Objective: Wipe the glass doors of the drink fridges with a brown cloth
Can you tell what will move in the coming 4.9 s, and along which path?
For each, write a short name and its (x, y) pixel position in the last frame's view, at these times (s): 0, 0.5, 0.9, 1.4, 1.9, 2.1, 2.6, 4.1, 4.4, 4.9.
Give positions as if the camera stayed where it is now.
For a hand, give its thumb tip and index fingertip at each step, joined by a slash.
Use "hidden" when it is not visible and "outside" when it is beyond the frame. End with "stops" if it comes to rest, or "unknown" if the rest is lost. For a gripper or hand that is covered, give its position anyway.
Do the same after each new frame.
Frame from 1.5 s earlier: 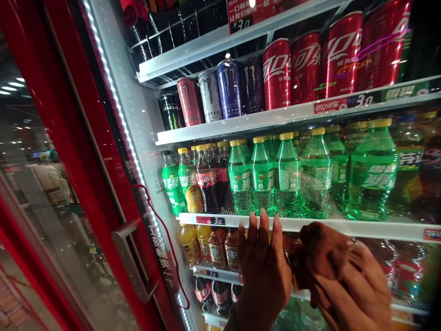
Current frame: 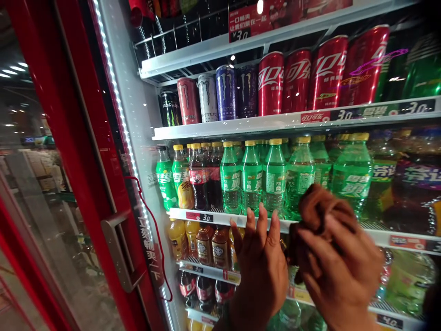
brown cloth: (320, 219) (353, 228) (392, 221) (424, 229) outside (439, 237) outside outside outside outside
left hand: (268, 241)/(274, 217) (286, 239)/(296, 213) (307, 243)/(308, 212) (325, 243)/(330, 214) (362, 256)/(383, 220) (370, 252)/(392, 219) (388, 254)/(412, 218) (428, 261)/outside outside outside
right hand: (302, 246)/(303, 237) (329, 252)/(345, 246) (355, 245)/(386, 235) (373, 246)/(416, 236) (412, 250)/outside (402, 266)/(439, 256) (432, 261)/outside outside outside unknown

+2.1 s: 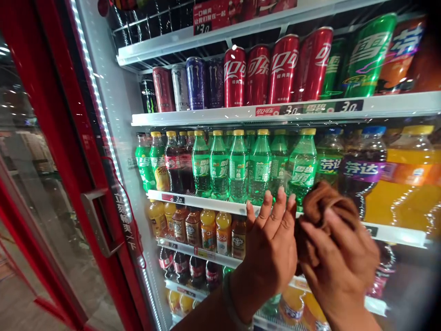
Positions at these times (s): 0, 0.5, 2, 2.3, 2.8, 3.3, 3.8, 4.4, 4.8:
brown cloth: (324, 213) (361, 211) outside (420, 266) outside outside outside outside outside
left hand: (283, 226)/(294, 198) (295, 228)/(308, 198) (325, 235)/(336, 206) (356, 244)/(382, 214) outside outside outside outside outside
right hand: (304, 237)/(311, 224) (324, 233)/(344, 221) (384, 246)/(424, 240) (376, 265)/(404, 254) unknown

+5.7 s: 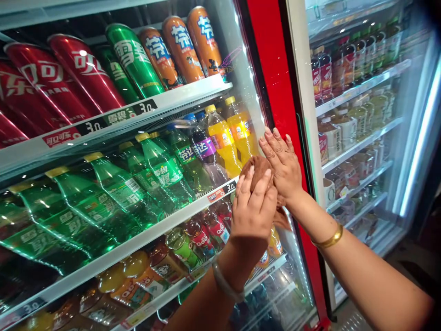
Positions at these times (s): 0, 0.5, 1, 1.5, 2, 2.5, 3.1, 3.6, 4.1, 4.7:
brown cloth: (259, 182) (261, 193) (259, 189) (256, 192) (249, 192) (249, 191) (258, 200) (252, 188) (264, 198) (274, 218)
left hand: (266, 202)/(276, 187) (268, 208)/(277, 197) (265, 206)/(276, 196) (264, 208)/(273, 199) (257, 208)/(266, 198) (261, 205)/(269, 195) (268, 215)/(273, 207) (268, 208)/(274, 199) (274, 222)/(282, 211) (282, 235)/(285, 230)
right hand: (264, 162)/(264, 140) (265, 165)/(264, 144) (266, 165)/(265, 144) (266, 165)/(265, 145) (266, 166)/(263, 145) (266, 166)/(265, 146) (268, 166)/(265, 146) (277, 196)/(275, 180) stops

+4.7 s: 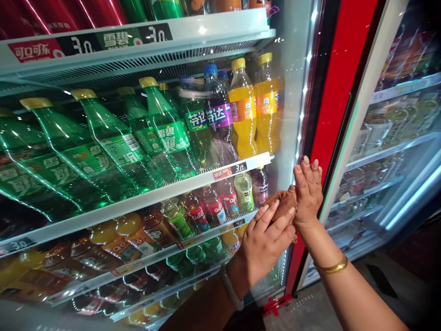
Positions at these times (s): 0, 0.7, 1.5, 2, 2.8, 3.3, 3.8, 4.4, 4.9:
brown cloth: (283, 208) (255, 188) (231, 195) (229, 194) (228, 201) (230, 206) (226, 223) (232, 234) (212, 219)
left hand: (288, 226)/(293, 222) (269, 213)/(278, 203) (239, 224)/(250, 216) (239, 224)/(249, 220) (238, 234)/(246, 227) (241, 241)/(245, 230) (235, 252)/(241, 241) (235, 259)/(241, 249) (222, 256)/(231, 242)
right hand: (292, 186)/(297, 169) (288, 190)/(297, 170) (266, 207)/(273, 188) (265, 208)/(273, 189) (264, 211)/(270, 191) (258, 215)/(266, 193) (249, 221)/(257, 200) (247, 223)/(252, 204) (240, 229)/(246, 208)

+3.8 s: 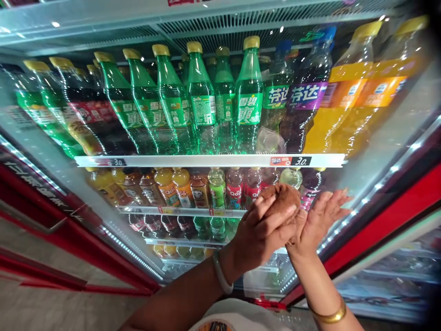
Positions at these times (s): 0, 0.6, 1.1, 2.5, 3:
brown cloth: (281, 204) (281, 218) (268, 196) (223, 189) (232, 216)
left hand: (285, 234)/(298, 226) (279, 240)/(290, 234) (271, 231)/(286, 222) (228, 221)/(238, 210) (232, 231)/(240, 230)
right hand: (301, 213)/(327, 195) (297, 214)/(317, 197) (289, 217)/(311, 198) (256, 219)/(260, 200) (238, 227)/(241, 202)

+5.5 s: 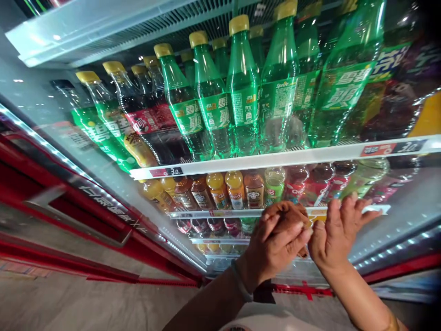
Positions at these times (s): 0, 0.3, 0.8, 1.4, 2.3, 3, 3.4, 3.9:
brown cloth: (276, 217) (271, 212) (252, 216) (261, 219) (275, 214) (252, 234) (237, 229) (231, 230)
right hand: (317, 222)/(335, 204) (312, 223)/(336, 203) (300, 218)/(331, 204) (299, 218)/(327, 203) (302, 229)/(315, 215) (270, 224)/(288, 210) (262, 222)/(285, 210) (252, 222)/(267, 210)

